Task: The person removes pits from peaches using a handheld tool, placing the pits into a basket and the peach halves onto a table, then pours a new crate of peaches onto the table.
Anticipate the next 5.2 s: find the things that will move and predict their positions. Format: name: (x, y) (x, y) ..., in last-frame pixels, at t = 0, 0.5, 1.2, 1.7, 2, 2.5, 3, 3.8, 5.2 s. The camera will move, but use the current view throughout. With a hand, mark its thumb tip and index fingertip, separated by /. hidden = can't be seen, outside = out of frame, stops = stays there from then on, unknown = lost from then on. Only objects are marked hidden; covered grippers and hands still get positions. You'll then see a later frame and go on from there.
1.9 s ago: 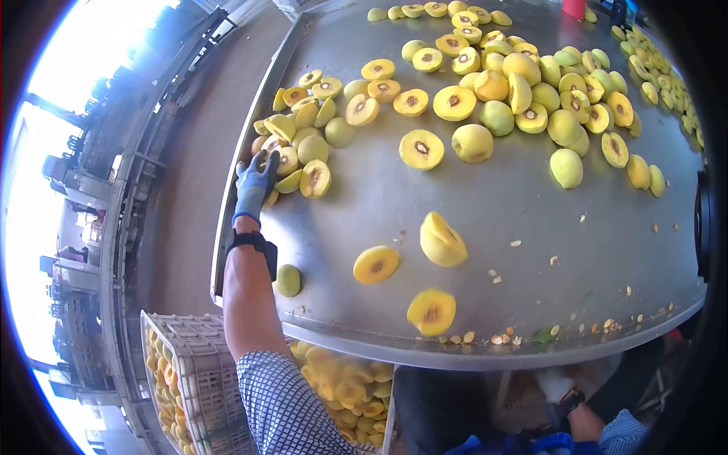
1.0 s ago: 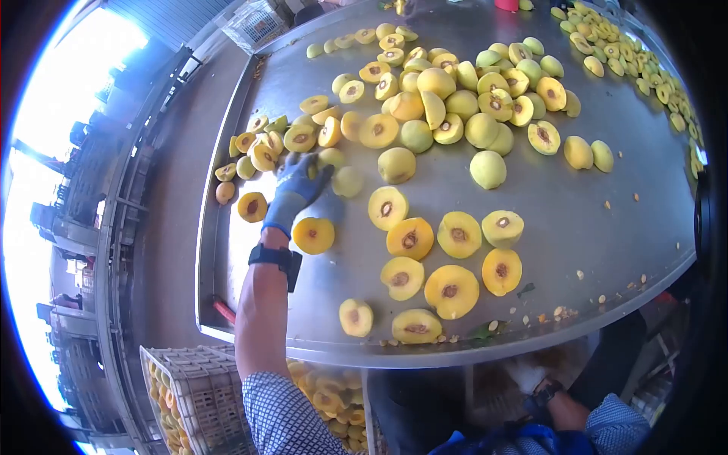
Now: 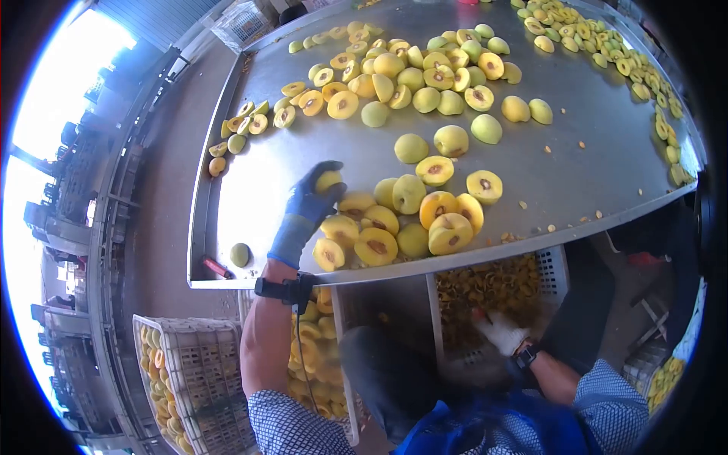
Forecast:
red-handled pitting tool: (480, 315) (513, 304) (496, 320) (491, 334) (489, 349) (490, 361) (503, 316) (474, 345) (524, 323)
yellow peach half: (329, 182) (481, 305) (485, 307) (485, 314) (492, 323) (471, 333) hidden hidden hidden
small green peach half: (240, 255) (240, 255) (240, 255) (240, 255) (240, 255) (240, 255) (241, 255) (432, 314) hidden
left hand: (339, 185)/(339, 171) (463, 309)/(474, 288) (478, 305)/(480, 285) (480, 302)/(485, 293) (489, 305)/(495, 299) (437, 319)/(469, 307) (234, 251)/(221, 245) (415, 326)/(433, 295) (345, 343)/(345, 330)
right hand: (476, 318)/(480, 324) (497, 334)/(494, 312) (494, 338)/(481, 333) (486, 360)/(479, 345) (496, 352)/(482, 374) (504, 367)/(482, 376) (506, 318)/(504, 340) (472, 368)/(467, 347) (525, 325)/(518, 347)

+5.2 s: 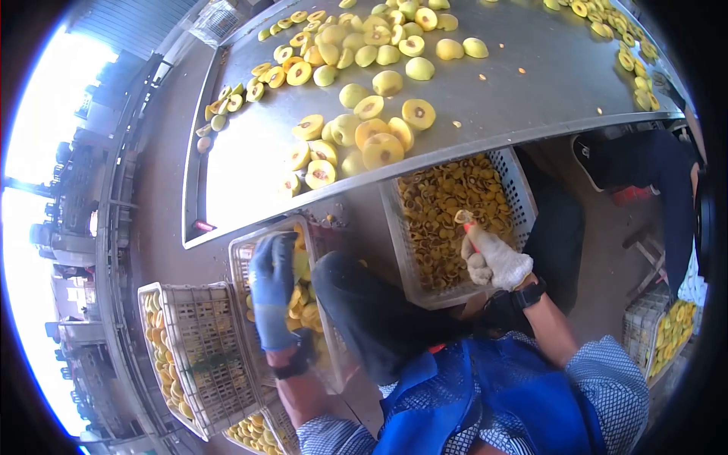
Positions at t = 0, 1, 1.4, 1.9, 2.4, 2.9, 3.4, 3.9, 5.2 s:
red-handled pitting tool: (469, 229) (391, 233) (397, 248) (444, 235) (395, 214) (403, 219) (407, 222) (411, 239) (376, 215)
pale yellow peach half: (291, 184) (372, 215) (398, 222) hidden hidden hidden hidden hidden hidden
yellow peach half: (320, 174) (320, 174) (320, 174) (320, 174) (323, 178) (380, 206) (394, 205) (412, 213) hidden
yellow peach half: (298, 156) (298, 156) (298, 156) (298, 156) (298, 156) (298, 156) (298, 156) (298, 156) (348, 201)
left hand: (284, 238)/(289, 234) (341, 208)/(360, 195) (373, 199)/(399, 201) (271, 218)/(263, 218) (324, 173)/(313, 158) (356, 196)/(363, 177) (375, 185)/(389, 182) (375, 193)/(415, 195) (333, 195)/(333, 182)
right hand: (470, 230)/(469, 256) (382, 248)/(390, 238) (405, 253)/(399, 280) (448, 241)/(450, 266) (394, 229)/(398, 231) (397, 233)/(404, 225) (398, 232)/(398, 231) (418, 242)/(407, 263) (377, 229)/(388, 224)

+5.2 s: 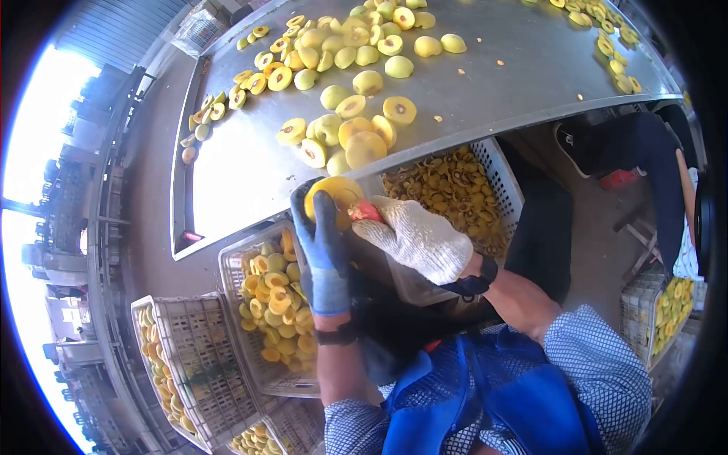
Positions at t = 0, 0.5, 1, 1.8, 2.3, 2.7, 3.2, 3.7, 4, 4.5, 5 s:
red-handled pitting tool: (362, 210) (389, 218) (392, 218) (456, 224) (449, 195) (409, 204) (412, 210) (415, 212) (418, 212) (423, 229) (420, 225)
yellow peach half: (333, 199) (371, 197) (382, 196) (267, 263) hidden hidden hidden hidden hidden hidden hidden
large yellow peach half: (365, 150) (365, 150) (365, 150) (365, 150) (356, 143) (385, 187) (394, 196) (401, 196) (405, 195) (413, 203) (414, 199)
left hand: (318, 193)/(318, 182) (335, 190)/(352, 178) (357, 183)/(369, 181) (278, 251)/(265, 244) (360, 139)/(338, 126) (354, 181)/(360, 167) (361, 190)/(374, 173) (389, 175)/(394, 177) (388, 178)/(393, 174) (428, 199)/(425, 182) (419, 194)/(417, 178)
right hand: (364, 224)/(374, 219) (384, 233)/(385, 228) (388, 242)/(385, 237) (457, 232)/(463, 255) (450, 210)/(446, 225) (408, 216)/(408, 209) (409, 224)/(417, 217) (413, 227)/(423, 218) (416, 223)/(415, 223) (429, 231)/(424, 260) (425, 222)/(422, 250)

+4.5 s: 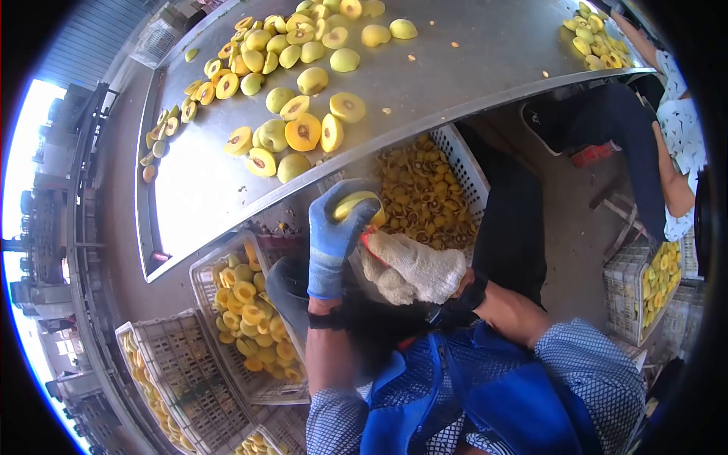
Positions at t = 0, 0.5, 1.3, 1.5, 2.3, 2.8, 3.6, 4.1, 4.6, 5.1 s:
red-handled pitting tool: (369, 237) (367, 232) (394, 216) (399, 217) (335, 218) (344, 214) (361, 258) (389, 216) (370, 214) (356, 216)
yellow-green peach half: (260, 162) (260, 162) (260, 162) (263, 159) (314, 206) (327, 196) (332, 222) hidden hidden hidden
green-skinned peach half: (293, 168) (293, 168) (293, 168) (293, 168) (293, 168) (293, 168) (293, 168) (292, 157) (290, 185) (334, 197)
left hand: (374, 203)/(370, 184) (365, 198)/(363, 179) (225, 225)/(212, 221) (272, 158)/(250, 149) (292, 200)/(294, 187) (299, 194)/(311, 179) (288, 201)/(331, 198) (302, 161)/(279, 156) (271, 179)/(288, 160) (299, 196)/(324, 175)
right hand: (375, 239)/(374, 269) (372, 229)/(372, 258) (399, 214)/(405, 243) (401, 221)/(408, 248) (331, 232)/(339, 219) (338, 228)/(343, 222) (374, 257)/(371, 285) (398, 221)/(400, 251) (373, 228)/(372, 237) (351, 229)/(352, 225)

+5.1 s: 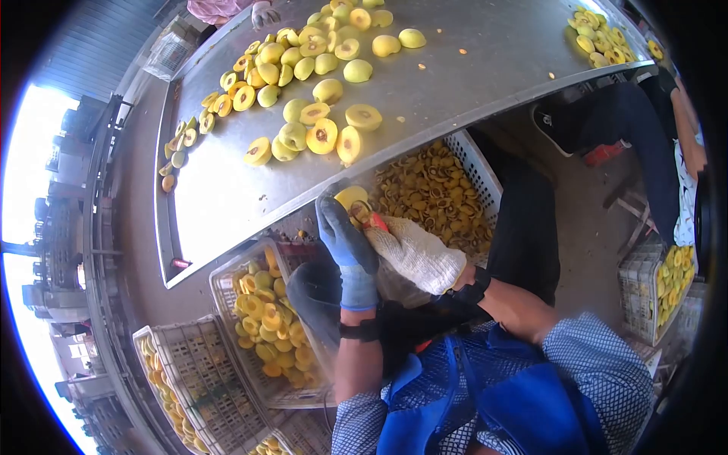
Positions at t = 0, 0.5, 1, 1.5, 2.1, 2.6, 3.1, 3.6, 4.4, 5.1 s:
red-handled pitting tool: (374, 221) (380, 223) (391, 248) (406, 222) (370, 194) (378, 211) (386, 210) (389, 228) (423, 230) (409, 211)
green-skinned peach half: (353, 204) (367, 205) (386, 218) hidden hidden hidden hidden hidden hidden hidden
orange-fleshed peach half: (322, 136) (322, 136) (322, 136) (322, 136) (337, 169) (361, 191) (372, 190) (388, 209) (276, 279) hidden
yellow-green peach half: (283, 149) (283, 149) (283, 149) (283, 149) (283, 149) (283, 149) (283, 149) (283, 149) (283, 149) (283, 170)
left hand: (320, 203)/(342, 183) (351, 187)/(363, 186) (350, 202)/(374, 201) (299, 164)/(282, 157) (335, 169)/(323, 149) (338, 185)/(348, 173) (348, 178)/(359, 171) (377, 187)/(390, 190) (299, 265)/(287, 260) (269, 160)/(278, 150)
right hand: (369, 233)/(371, 230) (383, 251)/(372, 240) (404, 245)/(393, 276) (417, 225)/(421, 255) (371, 212)/(371, 210) (370, 223)/(375, 221) (379, 223)/(382, 220) (395, 239)/(391, 256) (428, 230)/(433, 262) (412, 221)/(419, 244)

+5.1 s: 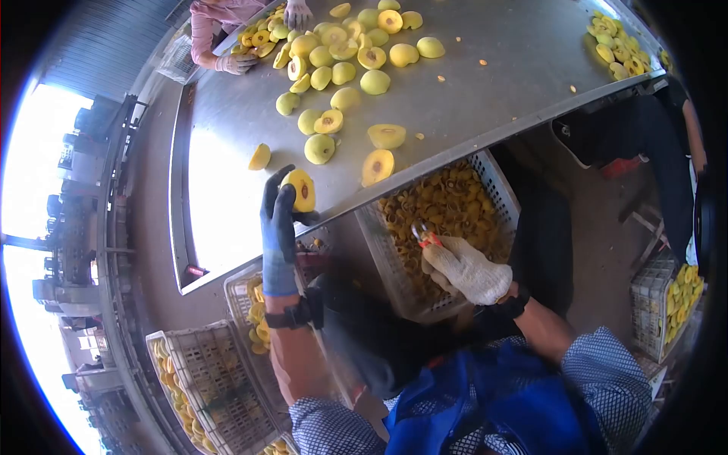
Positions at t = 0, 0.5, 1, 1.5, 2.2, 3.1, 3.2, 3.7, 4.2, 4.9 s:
red-handled pitting tool: (425, 238) (385, 239) (392, 238) (386, 256) (425, 271) (407, 219) (394, 224) (401, 237) (413, 252) (423, 255)
yellow-green peach half: (298, 191) (362, 229) (371, 223) (385, 236) hidden hidden hidden hidden hidden hidden
yellow peach half: (378, 167) (378, 167) (378, 167) (378, 167) (378, 167) (358, 189) (373, 203) (388, 216) (409, 222) hidden
yellow peach half: (259, 157) (259, 157) (259, 157) (259, 157) (259, 157) (259, 157) (259, 157) (259, 157) (259, 157) (253, 175)
left hand: (284, 183)/(293, 170) (329, 223)/(353, 202) (354, 213)/(363, 199) (381, 228)/(394, 218) (301, 234)/(341, 216) (360, 179)/(353, 161) (355, 197)/(363, 180) (356, 202)/(383, 200) (372, 198)/(411, 200) (248, 176)/(235, 177)
right hand: (428, 249)/(434, 271) (379, 258)/(390, 250) (383, 255)/(383, 252) (397, 268)/(390, 284) (426, 263)/(421, 285) (408, 236)/(407, 235) (394, 241)/(397, 230) (395, 252)/(399, 246) (422, 251)/(410, 273) (427, 264)/(434, 278)

